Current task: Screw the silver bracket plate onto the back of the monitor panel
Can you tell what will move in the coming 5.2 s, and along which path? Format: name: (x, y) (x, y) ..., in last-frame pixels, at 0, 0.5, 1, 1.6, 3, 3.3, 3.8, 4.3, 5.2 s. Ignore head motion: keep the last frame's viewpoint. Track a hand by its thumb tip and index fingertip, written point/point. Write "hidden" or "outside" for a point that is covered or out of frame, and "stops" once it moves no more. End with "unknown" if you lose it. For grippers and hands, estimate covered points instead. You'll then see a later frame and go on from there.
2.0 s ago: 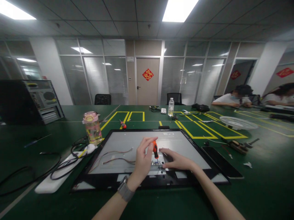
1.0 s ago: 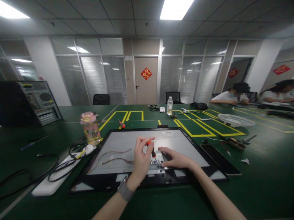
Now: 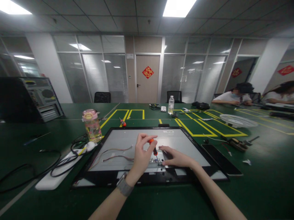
left hand: (153, 140)/(156, 137) (156, 141)/(158, 140) (155, 140)/(159, 136) (154, 140)/(157, 135) (154, 142)/(156, 138) (154, 141)/(156, 137) (155, 143)/(156, 137) (154, 142)/(150, 136) (153, 141)/(155, 135)

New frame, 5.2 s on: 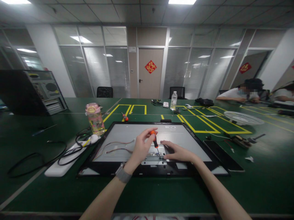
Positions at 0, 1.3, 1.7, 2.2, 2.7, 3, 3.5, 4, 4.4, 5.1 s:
orange and black screwdriver: (155, 143) (143, 141) stops
left hand: (155, 135)/(158, 129) (146, 135)/(143, 128) (144, 132)/(146, 132) (142, 130)/(145, 129) (143, 131)/(145, 130) (142, 131)/(146, 129) (141, 129)/(146, 128) (143, 131)/(146, 128) (142, 131)/(145, 128) (140, 130)/(146, 127)

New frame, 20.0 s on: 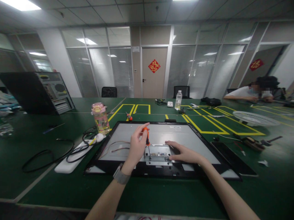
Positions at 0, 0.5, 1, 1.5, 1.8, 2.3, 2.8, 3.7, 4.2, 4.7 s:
orange and black screwdriver: (147, 141) (148, 142) (149, 143) (148, 136) (157, 141) (159, 142) (168, 146) (161, 143) stops
left hand: (147, 130)/(150, 125) (150, 131)/(150, 129) (151, 132)/(154, 129) (149, 131)/(145, 123) (157, 135)/(152, 129) (160, 138)/(156, 131) (169, 139)/(176, 136) (158, 131)/(164, 130) (162, 134)/(166, 133) (158, 132)/(165, 129)

